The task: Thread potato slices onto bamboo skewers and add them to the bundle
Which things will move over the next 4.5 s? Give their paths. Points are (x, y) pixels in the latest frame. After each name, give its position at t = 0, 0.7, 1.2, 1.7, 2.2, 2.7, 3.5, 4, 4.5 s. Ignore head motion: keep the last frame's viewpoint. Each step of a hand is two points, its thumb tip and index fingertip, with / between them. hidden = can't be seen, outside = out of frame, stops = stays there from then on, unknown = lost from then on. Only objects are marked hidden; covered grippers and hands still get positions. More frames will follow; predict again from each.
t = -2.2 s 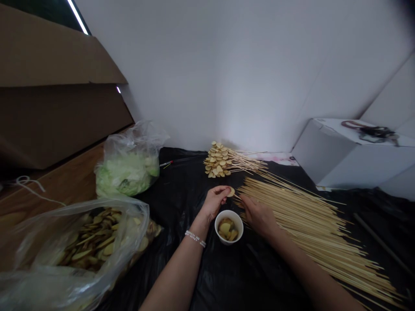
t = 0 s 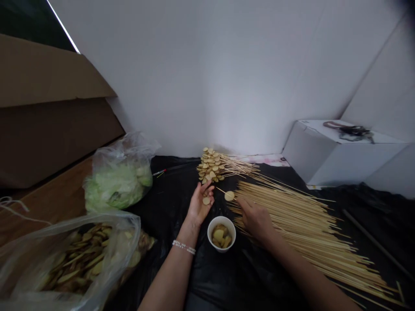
white paper cup: (221, 234) (221, 234) (221, 234) (221, 234) (221, 234) (221, 234) (221, 243) (221, 298) (221, 298)
bamboo skewer: (235, 200) (232, 203) (232, 203) (237, 194) (276, 222) (278, 297) (224, 225) (230, 262) (238, 221)
large potato slice: (229, 196) (226, 200) (225, 199) (230, 190) (265, 214) (264, 287) (215, 225) (220, 260) (231, 218)
round potato slice: (206, 200) (205, 189) (209, 191) (209, 191) (189, 177) (210, 270) (188, 248) (193, 258) (209, 223)
left hand: (206, 186)/(212, 183) (210, 190)/(209, 183) (209, 188)/(209, 186) (210, 188)/(208, 184) (189, 177)/(189, 175) (214, 277)/(209, 255) (191, 250)/(184, 236) (196, 265)/(188, 249) (208, 225)/(205, 216)
right hand: (244, 209)/(236, 200) (242, 211)/(232, 204) (241, 211)/(232, 203) (247, 202)/(237, 193) (280, 232)/(271, 221) outside/(275, 306) (227, 228)/(227, 233) (232, 269)/(233, 275) (239, 225)/(235, 225)

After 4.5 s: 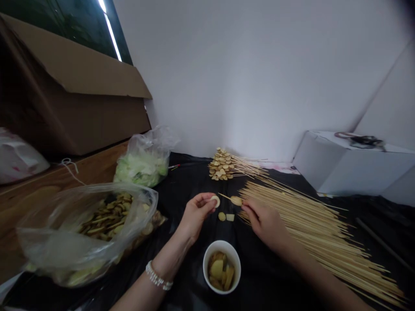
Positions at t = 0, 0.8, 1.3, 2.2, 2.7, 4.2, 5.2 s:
bamboo skewer: (243, 204) (241, 216) (241, 216) (239, 216) (241, 186) (239, 218) (239, 217)
large potato slice: (236, 201) (234, 213) (235, 213) (233, 213) (236, 184) (233, 215) (233, 213)
round potato slice: (215, 201) (211, 203) (211, 203) (212, 207) (218, 181) (215, 204) (215, 202)
left hand: (215, 201)/(212, 196) (211, 202)/(210, 200) (211, 202)/(209, 200) (215, 206)/(211, 205) (221, 180)/(217, 178) (218, 201)/(218, 203) (220, 204)/(220, 200)
right hand: (243, 206)/(240, 209) (246, 220)/(239, 221) (246, 220)/(240, 221) (243, 217)/(240, 223) (245, 186)/(244, 191) (243, 220)/(240, 226) (242, 218)/(239, 225)

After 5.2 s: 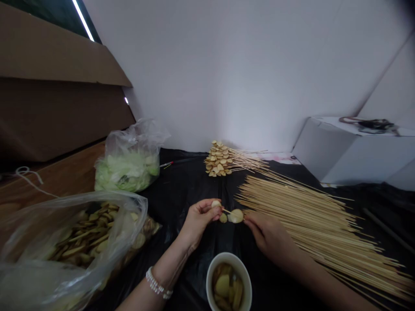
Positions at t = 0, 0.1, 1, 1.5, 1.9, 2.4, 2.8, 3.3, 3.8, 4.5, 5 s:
bamboo skewer: (244, 219) (243, 218) (242, 218) (241, 222) (241, 221) (239, 221) (239, 223) (253, 204) (246, 210) (242, 214) (241, 217)
large potato slice: (237, 216) (236, 214) (235, 215) (234, 219) (234, 217) (232, 217) (231, 220) (246, 198) (238, 206) (234, 212) (234, 213)
round potato slice: (217, 206) (216, 204) (215, 206) (215, 208) (215, 208) (218, 208) (218, 211) (236, 189) (228, 199) (223, 206) (223, 207)
small potato slice: (223, 219) (223, 219) (223, 219) (223, 219) (223, 219) (223, 219) (223, 219) (223, 219) (222, 217) (209, 199) (210, 201)
left hand: (223, 208)/(221, 202) (223, 209)/(220, 197) (223, 209)/(220, 199) (223, 211)/(221, 200) (225, 213)/(222, 201) (225, 212)/(223, 203) (226, 215)/(225, 205) (223, 207)/(223, 202) (223, 222)/(228, 212) (209, 201)/(209, 198) (211, 202)/(210, 199)
right hand: (247, 221)/(245, 228) (247, 220)/(244, 227) (249, 223)/(246, 230) (248, 224)/(245, 232) (249, 226)/(243, 231) (244, 223)/(240, 230) (243, 225)/(238, 231) (256, 208)/(249, 208) (250, 214)/(243, 214) (247, 220)/(240, 221) (247, 220)/(239, 220)

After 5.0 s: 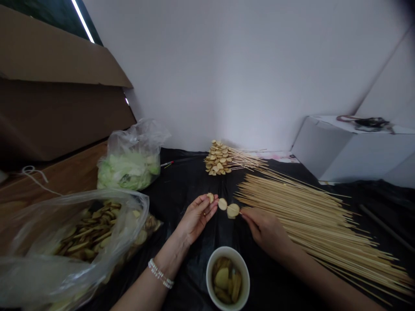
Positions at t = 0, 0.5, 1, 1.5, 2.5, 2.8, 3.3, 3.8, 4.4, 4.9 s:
bamboo skewer: (240, 213) (240, 213) (240, 213) (239, 217) (240, 217) (239, 219) (238, 215) (258, 180) (236, 134) (232, 147)
large potato slice: (233, 210) (233, 211) (233, 210) (233, 214) (232, 213) (231, 216) (231, 212) (249, 177) (230, 131) (226, 147)
round potato slice: (222, 204) (223, 205) (222, 204) (222, 207) (223, 207) (223, 210) (222, 206) (240, 174) (225, 126) (221, 144)
small potato slice: (210, 198) (212, 199) (212, 199) (214, 201) (215, 203) (218, 207) (218, 203) (235, 171) (222, 124) (218, 143)
left hand: (211, 199)/(210, 197) (212, 199)/(213, 196) (212, 199)/(213, 197) (215, 201)/(215, 199) (219, 205)/(216, 203) (223, 207)/(220, 207) (220, 203)/(219, 199) (221, 206)/(219, 202) (221, 206)/(221, 206) (222, 205)/(222, 206)
right hand: (246, 216)/(238, 216) (246, 217)/(239, 218) (245, 217)/(239, 219) (245, 220)/(239, 223) (246, 221)/(240, 226) (245, 222)/(239, 225) (244, 218)/(237, 219) (265, 185)/(261, 188) (238, 138)/(237, 139) (235, 150)/(233, 150)

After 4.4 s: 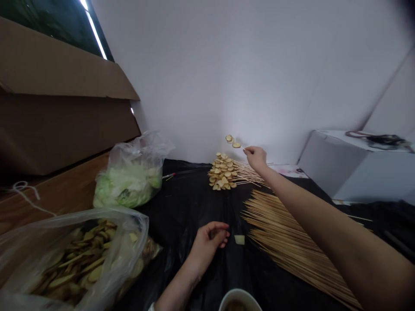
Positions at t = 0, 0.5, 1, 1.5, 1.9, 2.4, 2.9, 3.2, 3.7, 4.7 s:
white paper cup: (240, 301) (240, 301) (240, 301) (240, 301) (240, 301) (240, 301) (240, 301) (240, 301) (240, 301) (250, 263)
bamboo skewer: (243, 148) (237, 161) (245, 163) hidden hidden hidden hidden hidden hidden hidden
large potato slice: (236, 144) (231, 160) hidden hidden hidden hidden hidden hidden hidden hidden
round potato slice: (230, 139) (226, 158) hidden hidden hidden hidden hidden hidden hidden hidden
small potato slice: (228, 137) (223, 157) hidden hidden hidden hidden hidden hidden hidden hidden
bamboo skewer: hidden hidden hidden hidden hidden hidden hidden (257, 223) (243, 209) (251, 246)
right hand: (245, 152)/(243, 152) (240, 163)/(239, 163) (249, 163)/(248, 164) (260, 233)/(258, 237) (279, 243)/(280, 251) (282, 239)/(280, 244) (253, 236)/(253, 239) (254, 227)/(251, 229) (240, 213)/(236, 219) (255, 250)/(261, 262)

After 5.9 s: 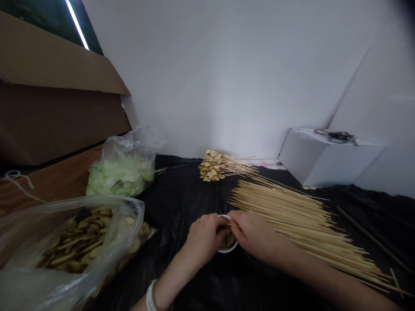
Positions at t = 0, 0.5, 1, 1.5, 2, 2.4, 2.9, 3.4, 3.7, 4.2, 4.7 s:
white paper cup: (226, 235) (233, 230) (223, 260) stops
bamboo skewer: (230, 221) (237, 217) (225, 216) (224, 211) (224, 207) (223, 204) (223, 212) stops
small stack of potato slices: (224, 232) (210, 204) (214, 210) (214, 217) (211, 218) (207, 213) (209, 210) (205, 206) stops
left hand: (229, 231)/(235, 229) (209, 200)/(212, 203) (213, 206)/(212, 208) (220, 211)/(218, 213) (218, 208)/(217, 214) (211, 203)/(210, 207) (213, 211)/(211, 200) (208, 207)/(205, 202) stops
right hand: (232, 222)/(231, 228) (237, 215)/(242, 226) (229, 218)/(226, 213) (223, 219)/(216, 196) (223, 218)/(216, 193) (229, 210)/(223, 211) (227, 215)/(222, 218) (229, 215)/(221, 213) stops

